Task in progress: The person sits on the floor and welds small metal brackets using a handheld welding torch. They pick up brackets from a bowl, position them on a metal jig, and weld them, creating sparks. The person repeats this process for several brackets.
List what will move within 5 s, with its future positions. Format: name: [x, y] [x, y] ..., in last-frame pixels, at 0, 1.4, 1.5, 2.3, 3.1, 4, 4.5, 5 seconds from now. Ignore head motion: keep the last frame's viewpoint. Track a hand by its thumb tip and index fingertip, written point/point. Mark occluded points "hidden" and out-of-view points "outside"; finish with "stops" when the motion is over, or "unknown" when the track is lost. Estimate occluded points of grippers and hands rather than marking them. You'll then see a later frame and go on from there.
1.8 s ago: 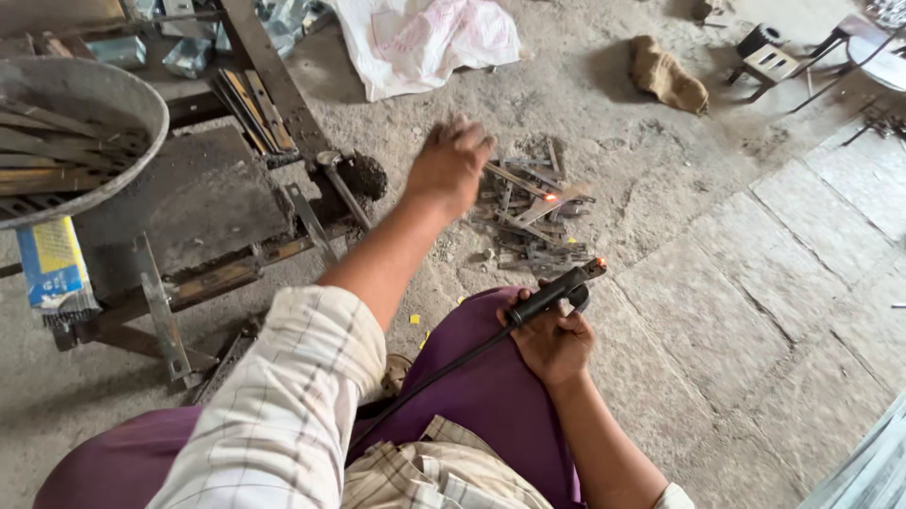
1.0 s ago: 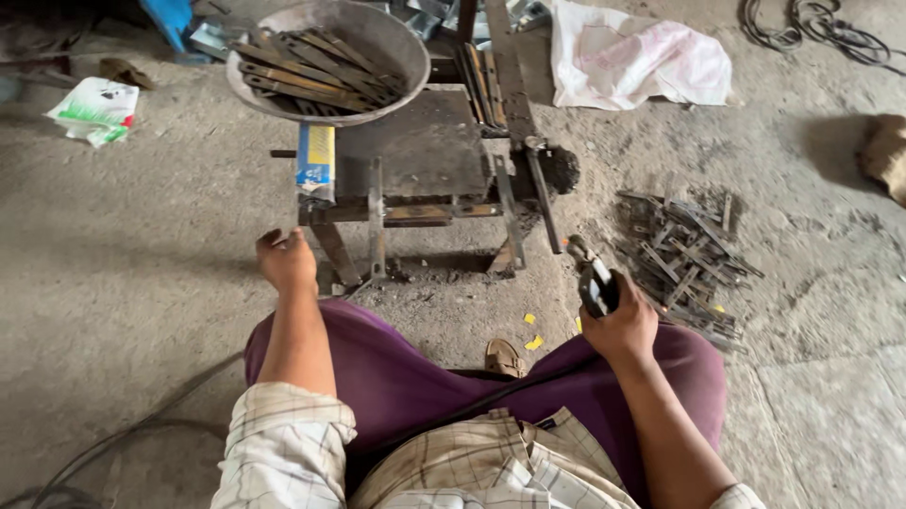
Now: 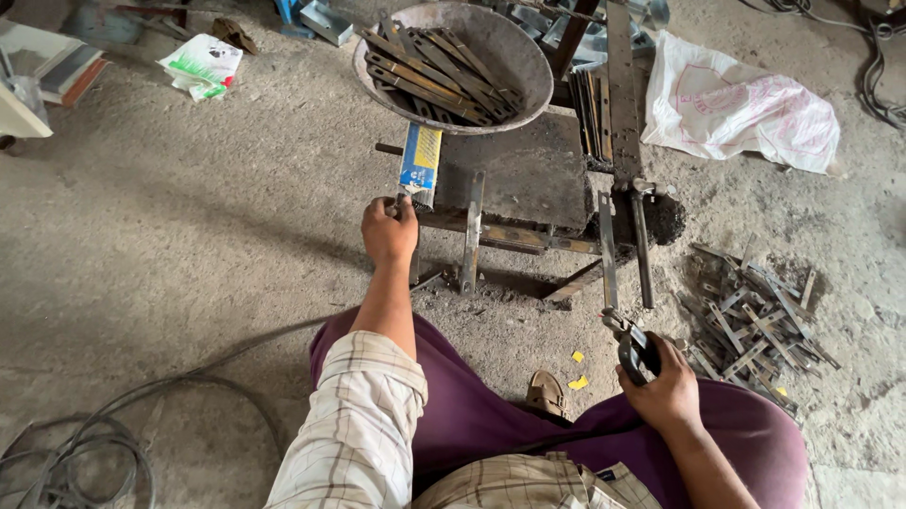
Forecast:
black welding electrode holder: [634, 348] [635, 346] [631, 340] [631, 336] [650, 336] [661, 358] hidden hidden
thin welding rod: hidden [466, 359] [525, 396] [485, 323] [513, 298] [581, 254] [660, 307] [729, 354]
left hand: [404, 200]/[392, 204] [482, 388]/[486, 351] [537, 431]/[555, 389] [593, 304]/[580, 314] [595, 346]/[585, 346] [545, 240]/[534, 244] [576, 306]/[569, 299] [489, 143]/[486, 137]
right hand: [621, 367]/[649, 333] [619, 359]/[648, 328] [620, 359]/[648, 325] [616, 364]/[613, 345] [641, 356]/[636, 334] [645, 393]/[619, 369] unknown

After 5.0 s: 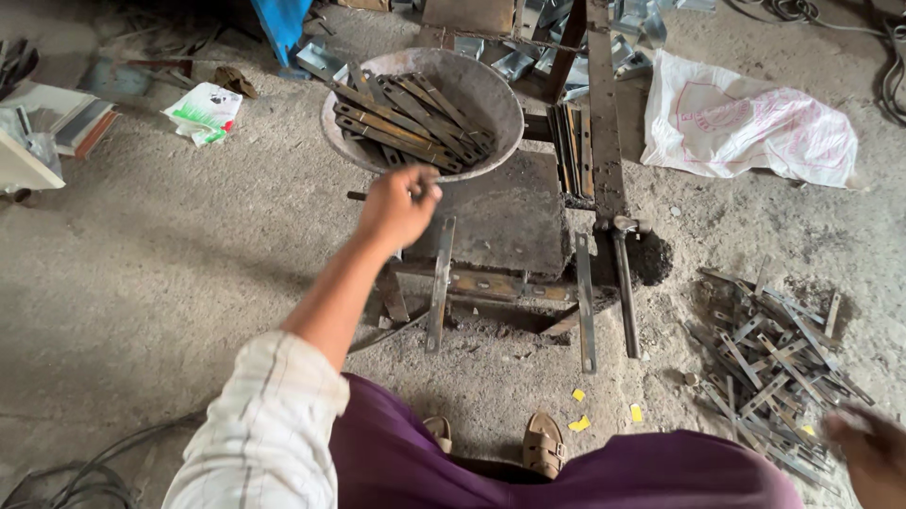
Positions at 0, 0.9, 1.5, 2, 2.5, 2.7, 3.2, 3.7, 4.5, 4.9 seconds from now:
flat metal strip with end holes: hidden hidden [511, 313] [454, 302] [420, 284] stops
flat metal strip with end holes: hidden hidden [520, 314] [564, 322] [561, 329] [559, 324] [553, 319] [577, 319] [574, 309] [570, 302]
left hand: [439, 192]/[437, 185] [452, 150]/[451, 160] [491, 255]/[502, 236] [465, 303]/[460, 301] [431, 281]/[415, 251] [437, 286]/[418, 259] [434, 299]/[417, 261] [435, 302]/[423, 265] [430, 296]/[411, 256] [415, 276]/[393, 249]
right hand: [856, 415]/[855, 403] [557, 346]/[553, 335] [547, 339]/[514, 330] [549, 346]/[542, 342] [556, 341]/[553, 334] [556, 338]/[554, 333] [552, 336]/[551, 328] [581, 325]/[576, 305] [570, 324]/[581, 308] [559, 319]/[577, 300]

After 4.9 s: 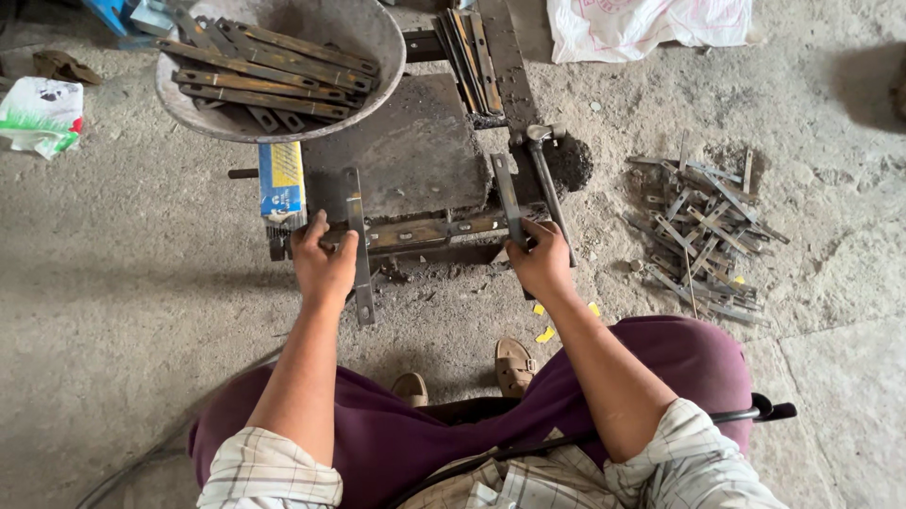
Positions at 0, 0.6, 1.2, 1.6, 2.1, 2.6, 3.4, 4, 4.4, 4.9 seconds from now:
slotted metal crossbar strip: hidden hidden hidden hidden hidden [482, 75] [500, 91] [516, 238] [428, 216] [432, 223]
left hand: [352, 235]/[321, 212] [344, 233]/[313, 213] [340, 233]/[312, 214] [338, 235]/[309, 217] [353, 192]/[347, 178] [487, 120]/[475, 117] [486, 113]/[487, 124] [506, 261]/[501, 255] [423, 229]/[430, 208] [439, 229]/[445, 213]
right hand: [509, 242]/[522, 219] [508, 239]/[519, 218] [507, 240]/[519, 219] [504, 236]/[518, 216] [545, 204]/[548, 189] [539, 212]/[540, 200] [554, 199]/[555, 187] [568, 187]/[557, 205] [588, 180]/[578, 189] [568, 188]/[563, 198]

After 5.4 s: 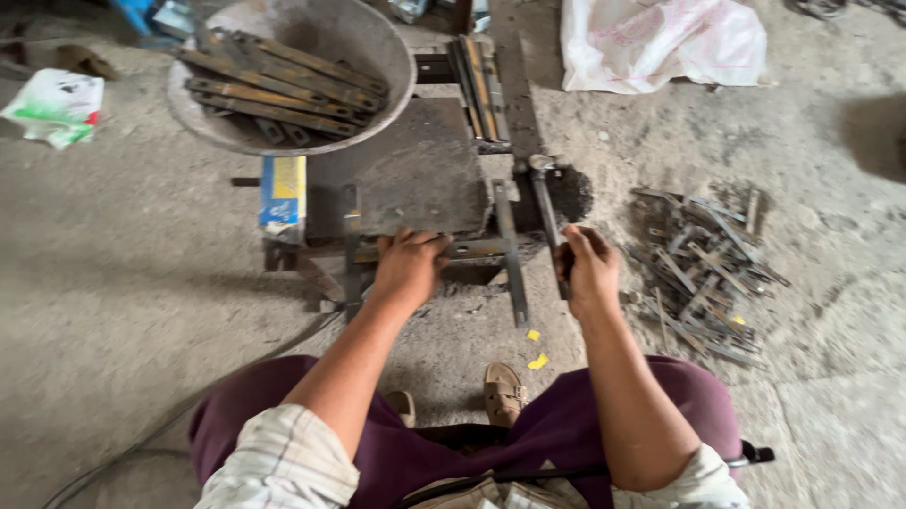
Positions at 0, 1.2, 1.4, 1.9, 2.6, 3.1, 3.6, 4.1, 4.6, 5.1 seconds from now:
black welding electrode holder: [756, 454] [756, 454] [756, 454] [756, 454] [840, 390] [722, 331] [720, 316] [844, 430] [800, 440] [786, 434]
thin welding rod: [661, 320] [661, 320] [661, 320] hidden hidden [634, 258] [636, 253] [688, 243] [645, 263] [652, 269]
slotted metal crossbar strip: [432, 250] [438, 259] [439, 260] [448, 253] [451, 247] [446, 245] [445, 236] stops
left hand: [440, 259]/[447, 242] [380, 268]/[393, 224] [384, 274]/[393, 223] [433, 293]/[440, 242] [454, 299]/[452, 243] [449, 297]/[447, 240] [453, 287]/[448, 232] [446, 284]/[443, 233] stops
right hand: [571, 231]/[565, 231] [507, 266]/[490, 231] [507, 269]/[489, 225] [749, 394]/[786, 447] [860, 349]/[819, 330] [686, 285]/[697, 292] [663, 292]/[680, 288] [714, 367]/[801, 317] [683, 389]/[764, 332] [678, 388]/[755, 333]

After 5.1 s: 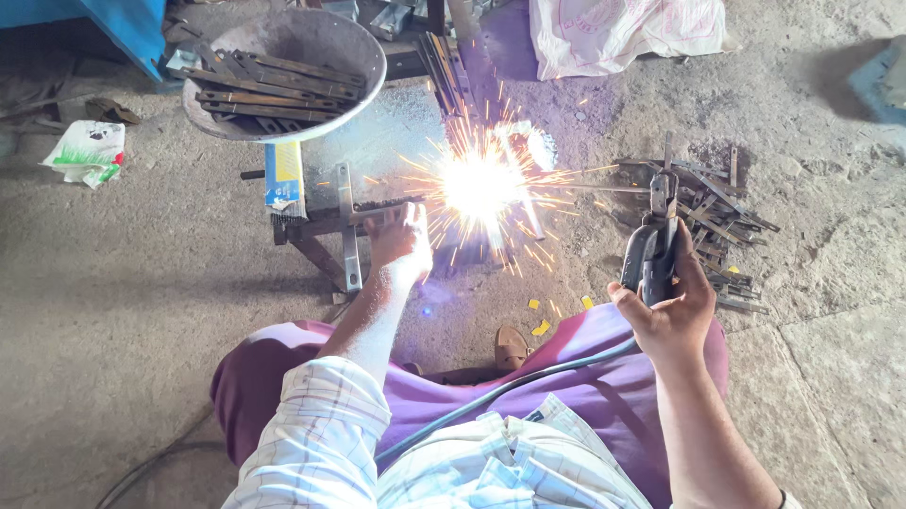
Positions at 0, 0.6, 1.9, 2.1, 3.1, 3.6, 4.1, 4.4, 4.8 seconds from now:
black welding electrode holder: [654, 243] [643, 243] [631, 244] [625, 242] [278, 386] [259, 375] [233, 379] stops
thin welding rod: [580, 187] [573, 183] [569, 187] [569, 187] [253, 299] [246, 297] [231, 311] stops
slotted metal crossbar strip: [415, 209] [413, 205] [412, 206] [413, 206] [423, 216] [429, 214] stops
left hand: [424, 249]/[416, 202] [419, 240]/[414, 201] [425, 245]/[414, 202] [416, 242]/[414, 202] [434, 244]/[427, 211] [445, 249]/[434, 210] stops
right hand: [619, 282]/[674, 222] [613, 281]/[669, 218] [608, 283]/[661, 217] [608, 283]/[658, 216] [336, 433]/[280, 379] [322, 420]/[262, 362] [315, 419]/[251, 374] [319, 418]/[258, 367] [308, 417]/[246, 374]

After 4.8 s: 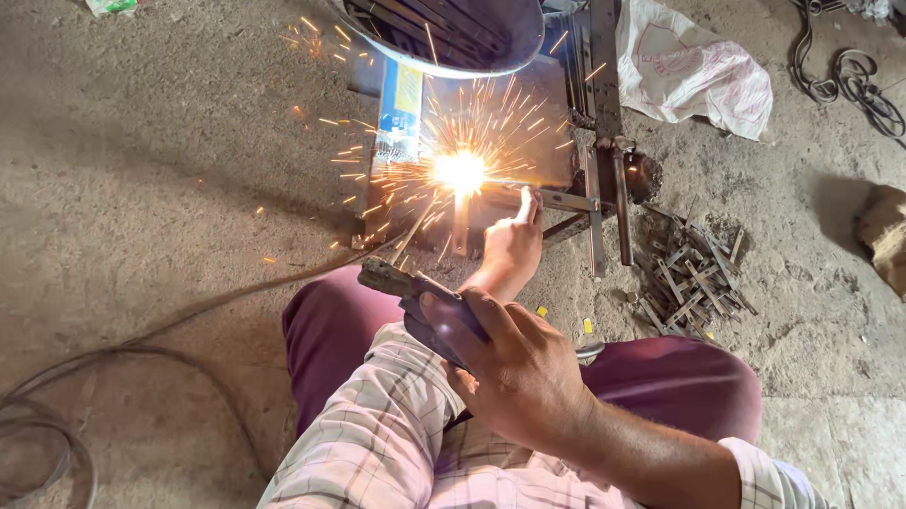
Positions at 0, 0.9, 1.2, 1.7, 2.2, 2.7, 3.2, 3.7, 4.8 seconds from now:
black welding electrode holder: [426, 305] [437, 306] [443, 302] [562, 254] [758, 270] [722, 257] [661, 253] [656, 258] [666, 256]
thin welding rod: [416, 226] [429, 229] [435, 224] [636, 174] [762, 143] [705, 169] [620, 191] [615, 197] [627, 199]
flat metal strip with end holes: [462, 184] [462, 184] [462, 184] [462, 184] [462, 184] [459, 171] [524, 184] [537, 187] [526, 186]
flat metal strip with end holes: [595, 209] [595, 209] [595, 209] [595, 209] [595, 209] [597, 211] [525, 66] [552, 69] [532, 63]
slotted metal crossbar strip: [527, 194] [525, 198] [521, 196] [518, 200] [505, 200] [504, 186] [489, 117] [505, 117] [493, 115]
left hand: [526, 233]/[534, 191] [524, 234]/[534, 197] [516, 250]/[524, 196] [509, 251]/[521, 203] [520, 199]/[517, 196] [507, 189]/[505, 188] [496, 129]/[498, 122] [513, 133]/[511, 125] [504, 131]/[497, 121]
right hand: [449, 366]/[428, 303] [452, 368]/[435, 298] [459, 369]/[447, 292] [540, 300]/[594, 239] [759, 259]/[758, 261] [708, 243]/[730, 238] [636, 258]/[659, 245] [638, 269]/[664, 232] [643, 269]/[675, 224]

